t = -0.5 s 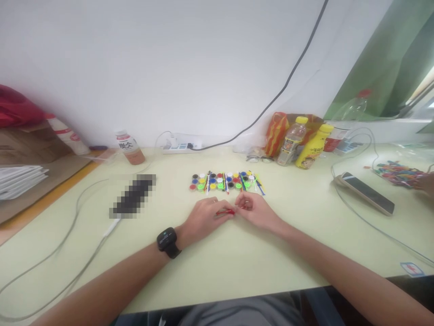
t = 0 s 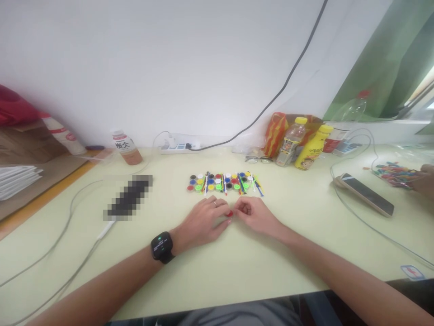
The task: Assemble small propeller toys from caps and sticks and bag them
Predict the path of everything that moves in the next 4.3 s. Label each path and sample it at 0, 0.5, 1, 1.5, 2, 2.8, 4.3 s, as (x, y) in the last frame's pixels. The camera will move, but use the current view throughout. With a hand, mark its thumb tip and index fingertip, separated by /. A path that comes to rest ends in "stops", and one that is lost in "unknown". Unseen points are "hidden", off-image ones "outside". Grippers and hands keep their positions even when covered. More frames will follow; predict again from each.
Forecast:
green round cap: (246, 186) (246, 186) (246, 186) (246, 186) (246, 187) (229, 205) (212, 195)
left hand: (230, 220)/(231, 219) (222, 210)/(226, 194) (214, 201)/(213, 206) (213, 196)/(206, 211) (213, 197)/(207, 212) (226, 215)/(230, 200) (215, 200)/(214, 192)
right hand: (235, 212)/(236, 215) (241, 199)/(254, 225) (268, 175)/(270, 184) (261, 181)/(261, 184) (251, 188)/(246, 186) (236, 209)/(233, 208) (266, 177)/(268, 182)

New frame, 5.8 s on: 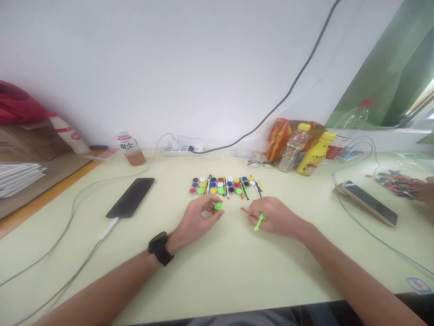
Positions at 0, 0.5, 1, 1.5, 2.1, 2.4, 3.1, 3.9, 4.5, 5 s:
red round cap: (282, 209) (282, 209) (282, 209) (282, 209) (282, 209) (282, 209) (269, 214) (254, 221) (246, 221) (244, 223)
red arrow stick: (250, 214) (277, 203) (286, 208) (286, 208) (286, 208) (286, 208) (286, 208) (253, 220) (246, 221) (243, 223)
green round cap: (218, 206) (224, 210) (230, 216) (228, 216) (229, 220) (234, 219) (230, 213) (227, 209) (230, 205) (230, 210)
green arrow stick: (259, 222) (275, 194) (230, 213) (230, 214) (232, 220) (234, 221) (230, 216) (227, 210) (231, 206) (230, 211)
left hand: (223, 211)/(222, 205) (229, 217)/(228, 210) (235, 227)/(237, 214) (231, 220)/(233, 216) (232, 223)/(231, 222) (233, 222)/(232, 222) (228, 215)/(226, 211) (226, 210)/(224, 206) (228, 207)/(228, 202) (229, 211)/(227, 208)
right hand: (253, 217)/(254, 222) (267, 203)/(272, 202) (244, 212)/(242, 218) (239, 219)/(237, 222) (240, 222)/(240, 226) (242, 216)/(239, 217) (254, 205)/(267, 227) (259, 226)/(258, 226) (248, 228)/(247, 229) (261, 193)/(261, 197)

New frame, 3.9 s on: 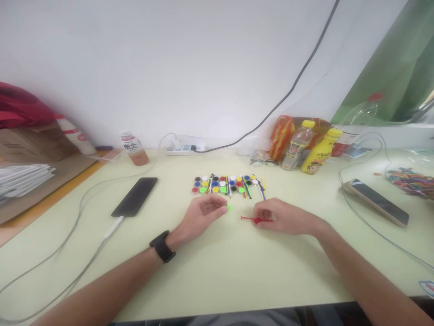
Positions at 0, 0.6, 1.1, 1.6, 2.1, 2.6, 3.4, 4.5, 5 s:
red round cap: (257, 220) (249, 221) (246, 222) (246, 222) (246, 220) (247, 218) (267, 215) hidden (308, 202)
red arrow stick: (255, 219) (248, 221) (246, 222) (246, 222) (248, 223) (255, 220) (266, 214) hidden (310, 202)
green round cap: (229, 208) (233, 204) (233, 209) (232, 213) (232, 214) (236, 222) (262, 223) hidden (300, 202)
green arrow stick: (229, 209) (233, 206) (232, 211) (233, 215) (231, 218) (236, 225) (261, 224) hidden (300, 200)
left hand: (228, 209)/(226, 206) (231, 206)/(230, 201) (231, 210)/(229, 207) (232, 215)/(226, 213) (231, 213)/(231, 212) (236, 223)/(240, 223) (230, 218)/(230, 221) (231, 221)/(231, 224) (230, 220)/(231, 220)
right hand: (262, 226)/(261, 226) (251, 227)/(249, 228) (264, 192)/(263, 196) (260, 200)/(261, 206) (250, 221)/(246, 224) (240, 225)/(236, 213) (267, 220)/(265, 225) (267, 194)/(259, 182) (261, 202)/(253, 191)

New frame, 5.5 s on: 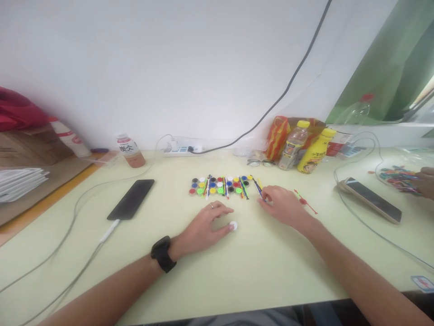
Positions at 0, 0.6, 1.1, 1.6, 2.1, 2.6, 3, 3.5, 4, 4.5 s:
white round cap: (233, 225) (231, 219) stops
white arrow stick: hidden (264, 198) (229, 221) (229, 216) (233, 216) (234, 216) (234, 217) (234, 217) (231, 219) (231, 219)
left hand: (234, 227)/(236, 214) (232, 225)/(234, 217) (231, 226)/(230, 201) (231, 221)/(233, 214) (230, 221)/(233, 220) (230, 223)/(231, 222) (229, 223)/(231, 223) (229, 223)/(232, 224) (226, 218)/(230, 202) (218, 205)/(224, 198)
right hand: (262, 200)/(266, 203) (267, 199)/(268, 202) (248, 222)/(248, 226) (247, 219)/(246, 223) (247, 219)/(245, 223) (247, 219)/(246, 223) (247, 220)/(246, 224) (247, 220)/(246, 224) (242, 209)/(242, 209) (263, 187)/(264, 192)

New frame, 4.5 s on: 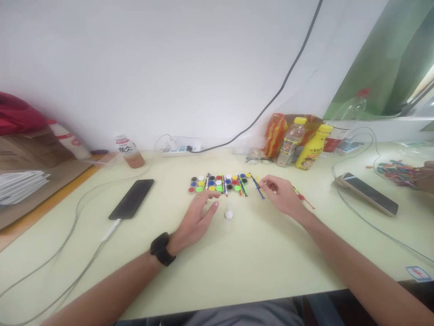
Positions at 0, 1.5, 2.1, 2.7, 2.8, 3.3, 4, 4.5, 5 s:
black round cap: (244, 181) (244, 181) (244, 181) (244, 181) (244, 181) (244, 181) (252, 214) (249, 200) (231, 206)
black arrow stick: hidden hidden (257, 181) (253, 168) (246, 176) (226, 204) (227, 204) (226, 202) (228, 209)
left hand: (217, 202)/(222, 196) (217, 200)/(219, 198) (217, 200)/(219, 198) (215, 199)/(217, 194) (214, 200)/(216, 188) (223, 209)/(228, 205) (221, 207)/(225, 205) (222, 207)/(225, 205) (225, 214)/(227, 212)
right hand: (261, 184)/(262, 190) (262, 185)/(260, 185) (262, 188)/(262, 190) (263, 174)/(265, 176) (255, 181)/(258, 182) (241, 204)/(244, 203) (257, 217)/(256, 216) (249, 205)/(253, 201) (234, 204)/(228, 204)

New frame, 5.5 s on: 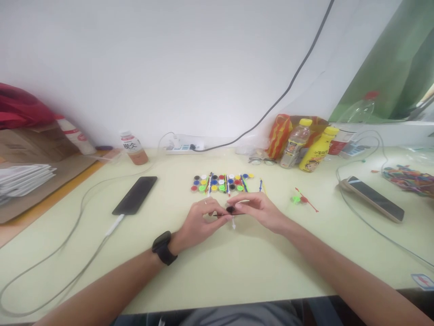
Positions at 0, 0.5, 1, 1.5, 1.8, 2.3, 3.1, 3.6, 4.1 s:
white round cap: hidden hidden hidden (232, 214) (244, 216) (259, 213) (284, 208) stops
white arrow stick: (233, 223) (233, 223) (233, 223) (233, 219) (243, 223) (288, 216) (283, 205) stops
black round cap: (230, 209) (231, 211) (229, 210) (220, 204) (221, 205) (224, 210) (227, 205) stops
left hand: (230, 217)/(230, 218) (230, 218)/(229, 217) (228, 217)/(229, 204) (221, 208)/(222, 198) (223, 210)/(223, 201) (227, 215)/(222, 209) (227, 210)/(226, 205) (228, 211)/(227, 207) (226, 207)/(230, 201)
right hand: (238, 206)/(228, 203) (236, 210)/(227, 206) (235, 212)/(228, 205) (238, 206)/(233, 213) (242, 218)/(245, 223) (277, 205)/(273, 206) (240, 201)/(233, 200) (239, 198)/(244, 206) (241, 198)/(242, 201)

